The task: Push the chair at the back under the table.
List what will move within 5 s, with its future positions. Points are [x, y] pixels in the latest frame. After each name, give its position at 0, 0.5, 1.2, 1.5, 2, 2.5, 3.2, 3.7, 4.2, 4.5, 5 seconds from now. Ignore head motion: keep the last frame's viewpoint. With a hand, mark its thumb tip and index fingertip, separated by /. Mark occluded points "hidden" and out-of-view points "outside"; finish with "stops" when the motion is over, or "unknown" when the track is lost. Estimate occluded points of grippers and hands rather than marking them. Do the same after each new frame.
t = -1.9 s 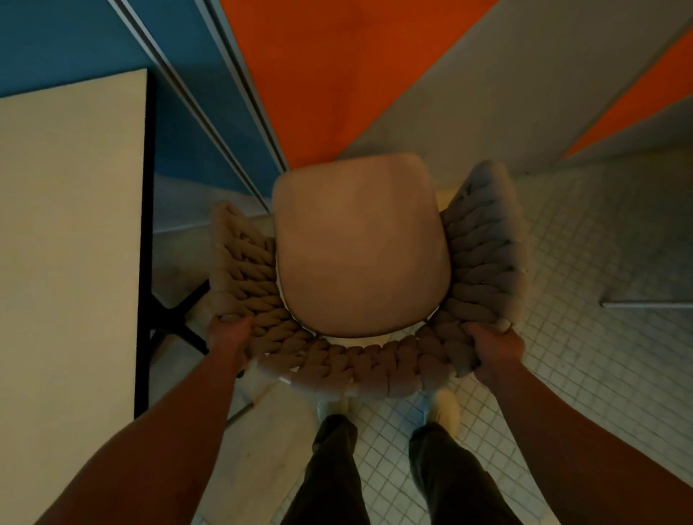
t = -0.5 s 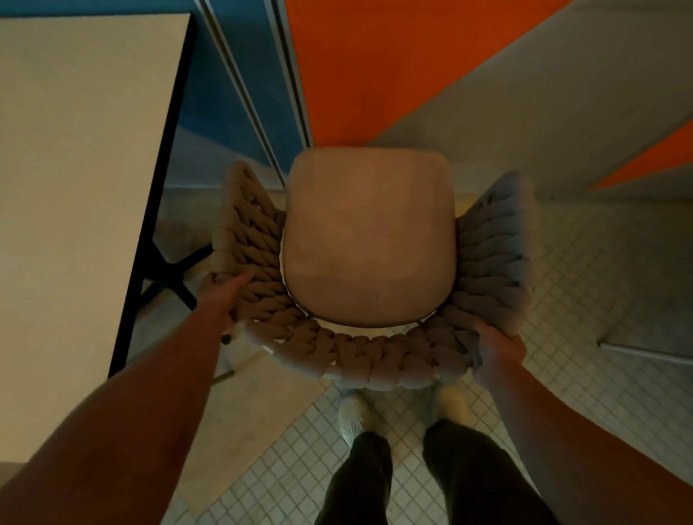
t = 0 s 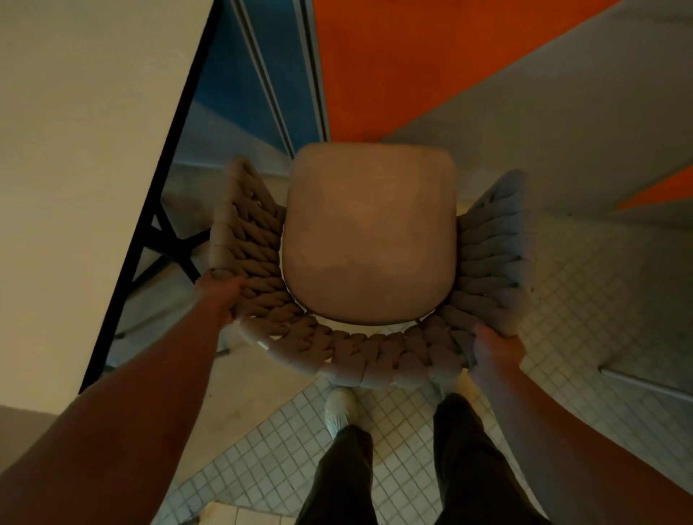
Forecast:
grey woven armchair: [368, 258] [372, 257] [375, 257] [388, 255] [381, 266] [387, 264] [389, 270] [396, 269] [402, 258] [397, 266] [394, 257]
left hand: [248, 284]/[231, 273] [261, 323]/[247, 315] [288, 354]/[273, 351] [311, 360]/[274, 339] [390, 403]/[357, 355] [388, 397]/[358, 344] [424, 407]/[375, 365] [467, 385]/[414, 367] [481, 350]/[430, 348] [467, 349]/[423, 353] [413, 367]/[366, 405]
right hand: [468, 324]/[478, 321] [485, 293]/[496, 292] [493, 255]/[496, 248] [508, 253]/[522, 219] [454, 346]/[460, 323] [449, 374]/[442, 331] [479, 368]/[456, 322] [510, 333]/[488, 295] [518, 303]/[490, 271] [509, 296]/[482, 272] [506, 281]/[477, 271]

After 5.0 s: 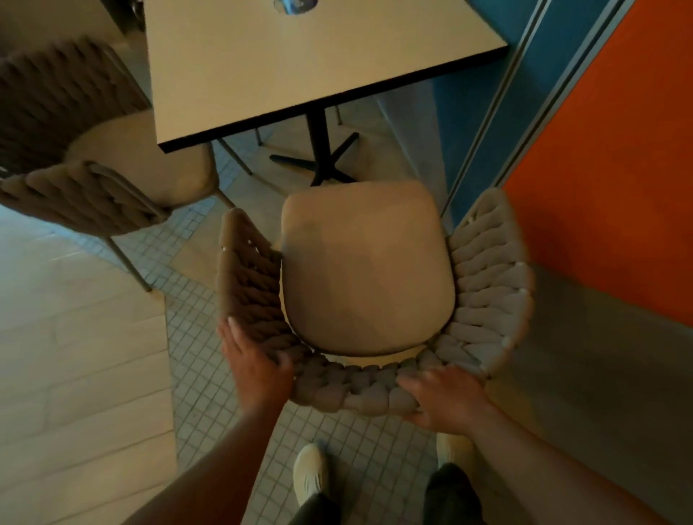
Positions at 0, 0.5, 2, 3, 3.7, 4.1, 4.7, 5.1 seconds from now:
grey woven armchair: [366, 291] [384, 291] [398, 254] [415, 235] [413, 233] [420, 233] [417, 233] [414, 220]
left hand: [280, 354]/[231, 322] [285, 357]/[250, 345] [325, 327]/[293, 324] [339, 303]/[308, 299] [331, 288]/[313, 300] [346, 295]/[316, 304] [348, 303]/[320, 304] [349, 288]/[321, 289]
right hand: [402, 410]/[400, 380] [423, 397]/[408, 374] [464, 337]/[447, 324] [487, 311]/[457, 303] [497, 266]/[528, 228] [515, 258]/[560, 223] [524, 251]/[539, 244] [525, 237]/[534, 229]

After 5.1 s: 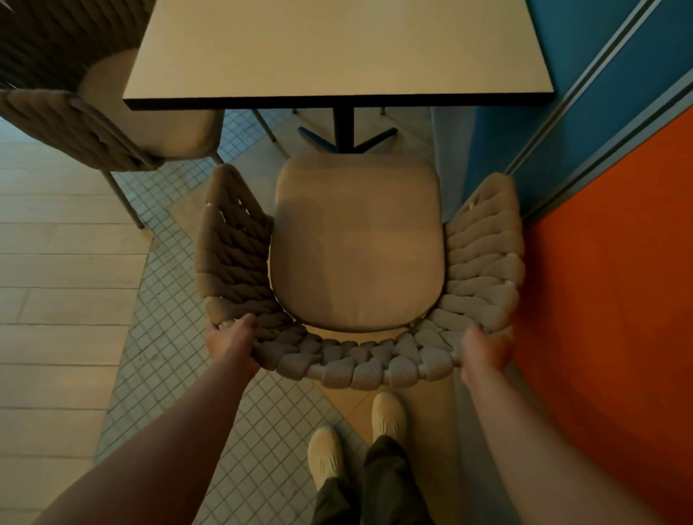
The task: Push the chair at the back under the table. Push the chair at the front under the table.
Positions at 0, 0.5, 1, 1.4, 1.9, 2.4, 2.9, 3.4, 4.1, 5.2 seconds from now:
grey woven armchair: [356, 266] [365, 243] [370, 253] [370, 255] [370, 251] [355, 234] stops
left hand: [258, 316]/[235, 305] [276, 278]/[251, 270] [282, 297]/[260, 284] [282, 299]/[264, 285] [284, 295]/[262, 280] [303, 307]/[290, 306] [268, 384]/[256, 346] [121, 396]/[112, 363] outside outside
right hand: [477, 326]/[495, 319] [484, 284]/[508, 280] [483, 296]/[514, 284] [480, 302]/[513, 290] [483, 294]/[515, 283] [468, 316]/[488, 300] [371, 332]/[374, 288] [193, 339]/[205, 305] outside outside

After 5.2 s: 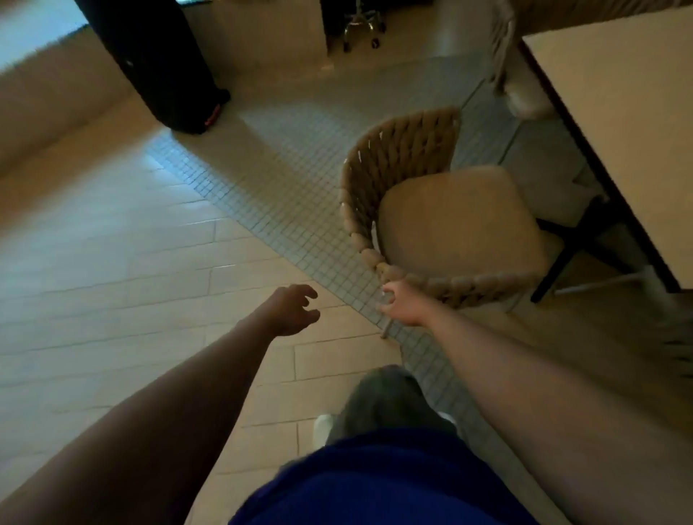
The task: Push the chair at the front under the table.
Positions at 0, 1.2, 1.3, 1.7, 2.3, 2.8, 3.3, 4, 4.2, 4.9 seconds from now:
grey woven armchair: [439, 225] [439, 225] [439, 225] [428, 225] [437, 222] [454, 209] [454, 213] [476, 221] [475, 222] [464, 216]
left hand: [319, 313]/[315, 295] [351, 164]/[344, 170] [344, 164]/[342, 171] [362, 175]/[358, 182] [369, 177]/[375, 176] [393, 162]/[396, 161] [389, 168]/[395, 166] [421, 165]/[417, 173] [418, 156]/[421, 153] [404, 149]/[411, 145]
right hand: [375, 306]/[382, 289] [356, 205]/[343, 216] [351, 210]/[343, 224] [365, 227]/[365, 242] [378, 222]/[380, 233] [402, 205]/[404, 219] [400, 214]/[405, 224] [433, 223]/[432, 232] [441, 231]/[445, 247] [419, 221]/[421, 238]

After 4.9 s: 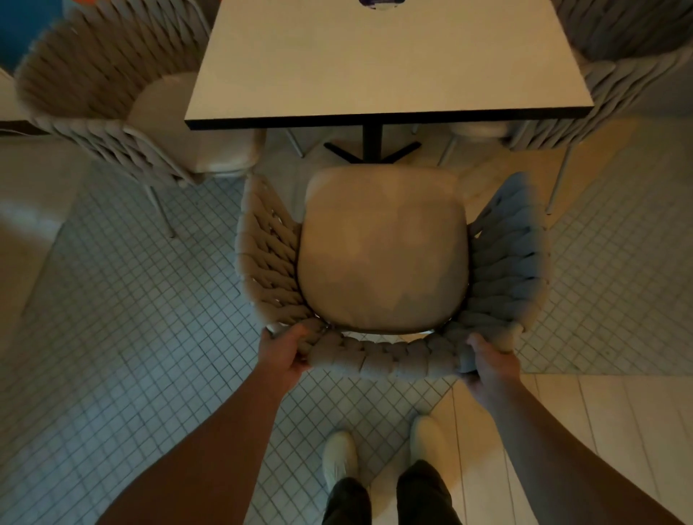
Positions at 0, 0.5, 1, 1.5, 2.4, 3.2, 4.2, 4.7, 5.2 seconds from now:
grey woven armchair: [383, 268] [379, 279] [372, 269] [375, 278] [392, 258] [395, 254] [394, 248] [389, 242] [389, 242]
left hand: [313, 331]/[296, 315] [296, 345]/[292, 332] [291, 332]/[283, 316] [299, 350]/[294, 334] [328, 312]/[316, 301] [328, 304]/[320, 292] [341, 298]/[317, 293] [383, 331]/[375, 329] [348, 397]/[334, 355]
right hand: [461, 336]/[473, 337] [470, 346]/[482, 340] [461, 327]/[471, 318] [472, 343]/[476, 332] [498, 305]/[502, 302] [497, 302]/[504, 303] [491, 297]/[505, 297] [492, 319]/[493, 324] [423, 343]/[430, 320]

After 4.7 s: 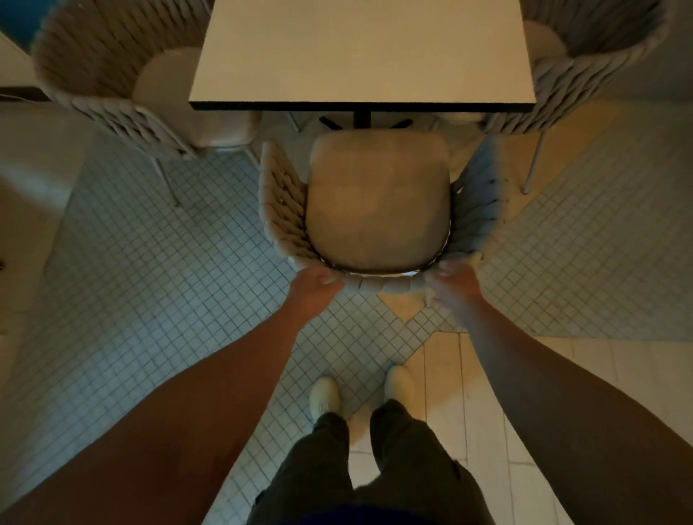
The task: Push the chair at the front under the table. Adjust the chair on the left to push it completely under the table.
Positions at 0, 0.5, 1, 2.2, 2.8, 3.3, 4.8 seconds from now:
left hand: [346, 281]/[342, 281] [317, 324]/[310, 297] [207, 341]/[199, 318] outside outside outside [78, 23]/[98, 25]
right hand: [428, 275]/[429, 279] [370, 287]/[381, 274] [238, 294]/[246, 271] [18, 130]/[41, 135] outside outside/[11, 62] [65, 62]/[75, 76]

